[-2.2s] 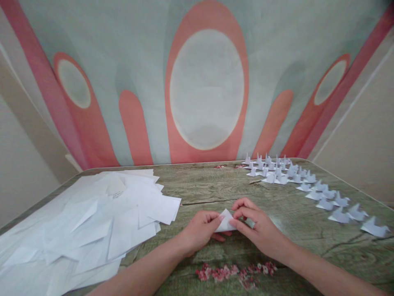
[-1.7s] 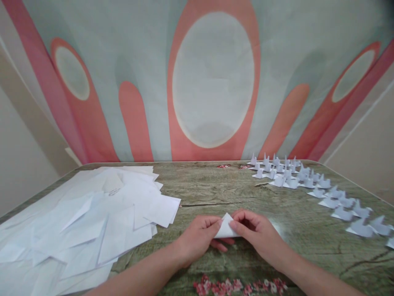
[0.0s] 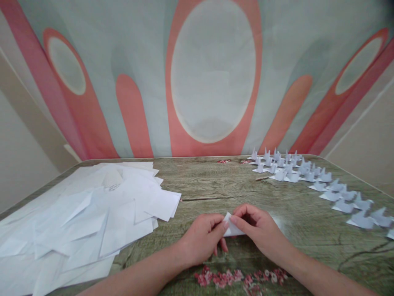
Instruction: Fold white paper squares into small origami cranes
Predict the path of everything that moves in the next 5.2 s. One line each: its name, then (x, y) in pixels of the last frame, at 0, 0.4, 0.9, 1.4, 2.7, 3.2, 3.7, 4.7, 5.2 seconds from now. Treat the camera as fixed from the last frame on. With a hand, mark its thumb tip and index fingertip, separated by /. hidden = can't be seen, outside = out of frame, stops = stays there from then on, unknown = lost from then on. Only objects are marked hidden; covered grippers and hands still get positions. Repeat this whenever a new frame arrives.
folded white origami paper: (231, 227) (232, 227) (231, 227) (232, 227) (230, 219) (227, 221) (227, 226) (234, 218) (231, 223)
right hand: (233, 218)/(236, 223) (232, 218)/(237, 224) (233, 219)/(237, 223) (233, 218)/(234, 225) (237, 211)/(237, 217) (237, 214)/(238, 222) (237, 223)/(236, 229) (243, 210)/(241, 215) (241, 214)/(240, 221)

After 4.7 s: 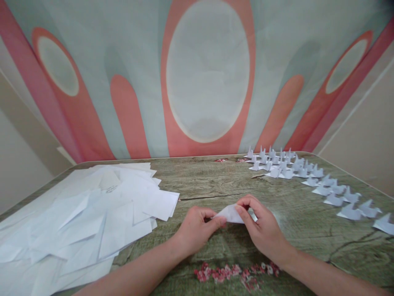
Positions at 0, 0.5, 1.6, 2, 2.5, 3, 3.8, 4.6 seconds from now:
folded white origami paper: (231, 215) (229, 220) (227, 224) (223, 215) (219, 209) (220, 203) (222, 196) (226, 200)
left hand: (225, 218)/(223, 231) (226, 225)/(227, 225) (223, 225)/(224, 227) (217, 217)/(217, 220) (216, 212)/(214, 217) (216, 209)/(216, 207) (216, 205)/(211, 203) (216, 206)/(213, 206)
right hand: (239, 207)/(238, 212) (237, 211)/(237, 218) (227, 226)/(231, 233) (229, 220)/(236, 227) (231, 216)/(238, 224) (236, 208)/(239, 217) (243, 196)/(240, 202) (236, 212)/(234, 212)

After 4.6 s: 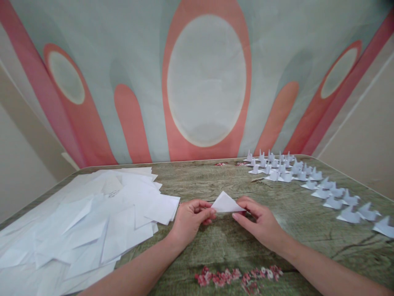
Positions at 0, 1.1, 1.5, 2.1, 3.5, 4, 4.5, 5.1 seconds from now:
folded white origami paper: (225, 204) (224, 215) stops
left hand: (216, 209)/(213, 210) (214, 222)/(219, 224) (215, 224)/(218, 223) (215, 217)/(216, 218) (217, 222)/(223, 216) (218, 224)/(223, 216) (223, 230)/(224, 215) (225, 232)/(224, 216)
right hand: (235, 215)/(234, 215) (238, 219)/(224, 213) (236, 218)/(226, 218) (233, 215)/(234, 222) (230, 211)/(229, 213) (228, 217)/(223, 214) (232, 222)/(225, 217) (234, 229)/(224, 218)

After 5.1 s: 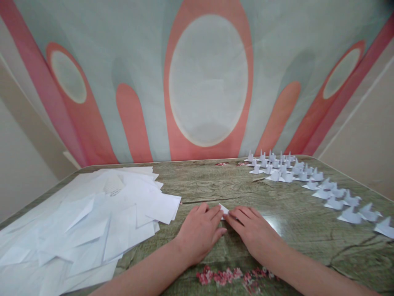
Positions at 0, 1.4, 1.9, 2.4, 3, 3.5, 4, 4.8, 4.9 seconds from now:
left hand: (226, 231)/(225, 215) (228, 235)/(226, 214) (230, 246)/(227, 220) (222, 247)/(214, 226) (219, 242)/(213, 228) (220, 234)/(215, 232) (215, 223)/(219, 214) (214, 227)/(219, 222) (214, 226)/(219, 221)
right hand: (235, 229)/(225, 217) (234, 226)/(225, 218) (233, 227)/(227, 220) (234, 227)/(227, 221) (246, 220)/(241, 224) (230, 220)/(227, 211) (230, 223)/(227, 226) (238, 221)/(225, 218) (239, 220)/(225, 216)

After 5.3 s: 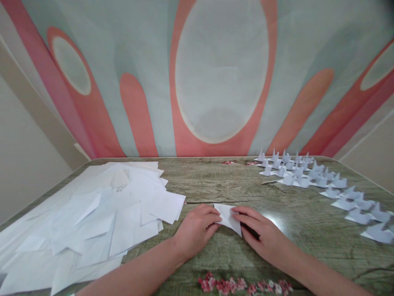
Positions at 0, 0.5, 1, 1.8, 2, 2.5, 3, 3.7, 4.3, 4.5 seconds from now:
left hand: (220, 225)/(225, 224) (221, 219)/(225, 223) (218, 211)/(219, 206) (223, 230)/(230, 225) (223, 230)/(229, 226) (222, 230)/(228, 227) (222, 230)/(228, 225) (221, 228)/(228, 223) (215, 226)/(221, 221) (215, 224)/(218, 222)
right hand: (245, 229)/(230, 218) (239, 223)/(234, 228) (234, 211)/(236, 215) (235, 216)/(231, 214) (234, 220)/(231, 213) (233, 223)/(232, 214) (233, 223)/(231, 214) (238, 223)/(231, 217) stops

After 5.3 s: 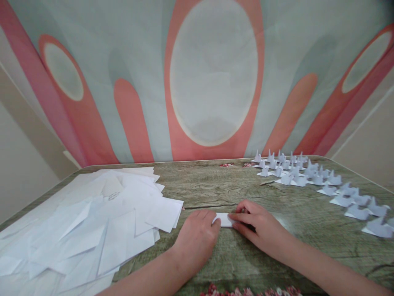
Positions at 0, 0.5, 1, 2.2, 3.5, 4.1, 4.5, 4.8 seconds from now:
folded white origami paper: (224, 220) (224, 220) (224, 210) stops
left hand: (216, 228)/(219, 226) (224, 237)/(222, 228) (224, 229)/(221, 215) (227, 237)/(226, 218) (219, 233)/(215, 221) (221, 230)/(216, 227) (216, 221)/(214, 222) (214, 219)/(219, 204)
right hand: (237, 225)/(229, 222) (237, 231)/(226, 226) (235, 223)/(224, 216) (245, 222)/(239, 222) (243, 220)/(240, 223) (236, 215)/(232, 202) (239, 216)/(233, 205) (238, 220)/(232, 212)

